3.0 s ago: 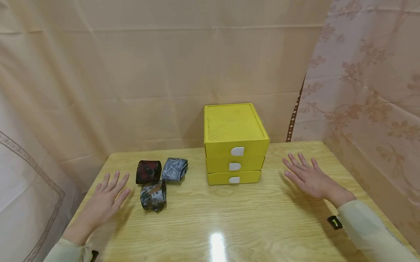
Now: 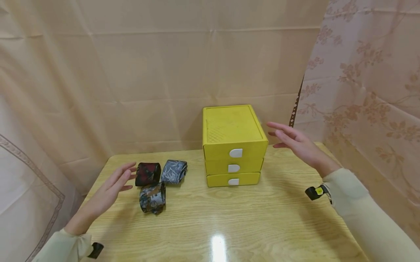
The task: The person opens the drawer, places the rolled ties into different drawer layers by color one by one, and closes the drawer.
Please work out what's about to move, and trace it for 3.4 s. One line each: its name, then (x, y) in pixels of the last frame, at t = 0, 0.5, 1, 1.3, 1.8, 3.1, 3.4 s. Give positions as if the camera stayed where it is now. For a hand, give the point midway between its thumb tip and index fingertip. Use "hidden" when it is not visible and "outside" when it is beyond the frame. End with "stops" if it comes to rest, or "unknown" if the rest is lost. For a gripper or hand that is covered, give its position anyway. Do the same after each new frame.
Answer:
left hand: (134, 167) (141, 161) (157, 156) (171, 154) (198, 156) (245, 157) (245, 154)
right hand: (272, 129) (268, 126) (264, 123) (263, 124) (258, 125) (252, 129) (253, 128)

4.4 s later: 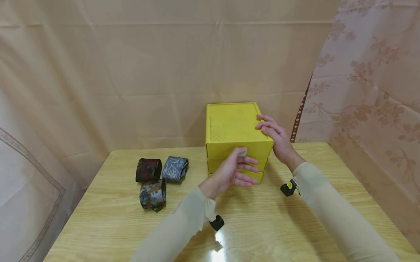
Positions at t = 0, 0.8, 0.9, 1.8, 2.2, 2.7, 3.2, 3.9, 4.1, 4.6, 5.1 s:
yellow plastic drawer with white handle: (240, 150) (240, 150) (240, 150) (240, 153) (240, 154) (241, 155) (241, 156) (242, 158) (243, 160) (244, 165) (247, 170)
left hand: (253, 156) (253, 156) (253, 156) (254, 159) (254, 160) (255, 164) (253, 169) (250, 168) (251, 172) (254, 182) (257, 193)

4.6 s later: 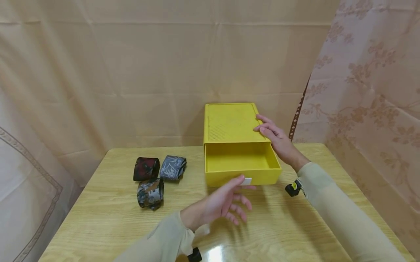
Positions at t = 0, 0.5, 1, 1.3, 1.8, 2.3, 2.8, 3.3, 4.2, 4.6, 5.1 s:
yellow plastic drawer with white handle: (241, 165) (243, 171) (245, 174) stops
left hand: (251, 183) (253, 194) (254, 202) (254, 204) (254, 205) (253, 205) (253, 204) (240, 218) (201, 197) (186, 186) (170, 170)

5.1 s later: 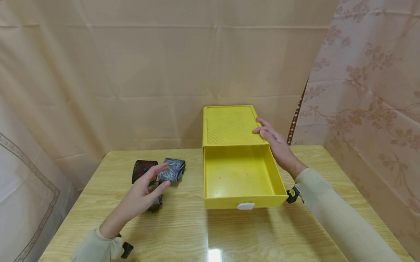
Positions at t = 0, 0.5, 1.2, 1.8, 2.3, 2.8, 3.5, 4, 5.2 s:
rolled brown, green and blue floral tie: (155, 199) (155, 199) (155, 199) (152, 198) (155, 198) (155, 199) (158, 199) (160, 200) (165, 193)
left hand: (169, 173) (155, 170) (148, 180) (154, 189) (160, 191) (160, 192) (160, 192) (163, 194) (166, 188)

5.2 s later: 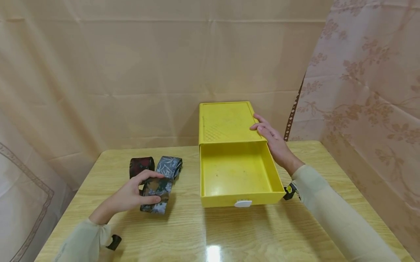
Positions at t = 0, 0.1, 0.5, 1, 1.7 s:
rolled brown, green and blue floral tie: (157, 195) (157, 195) (160, 195) (162, 191) (167, 175)
left hand: (162, 187) (163, 187) (165, 188) (168, 184) (171, 166)

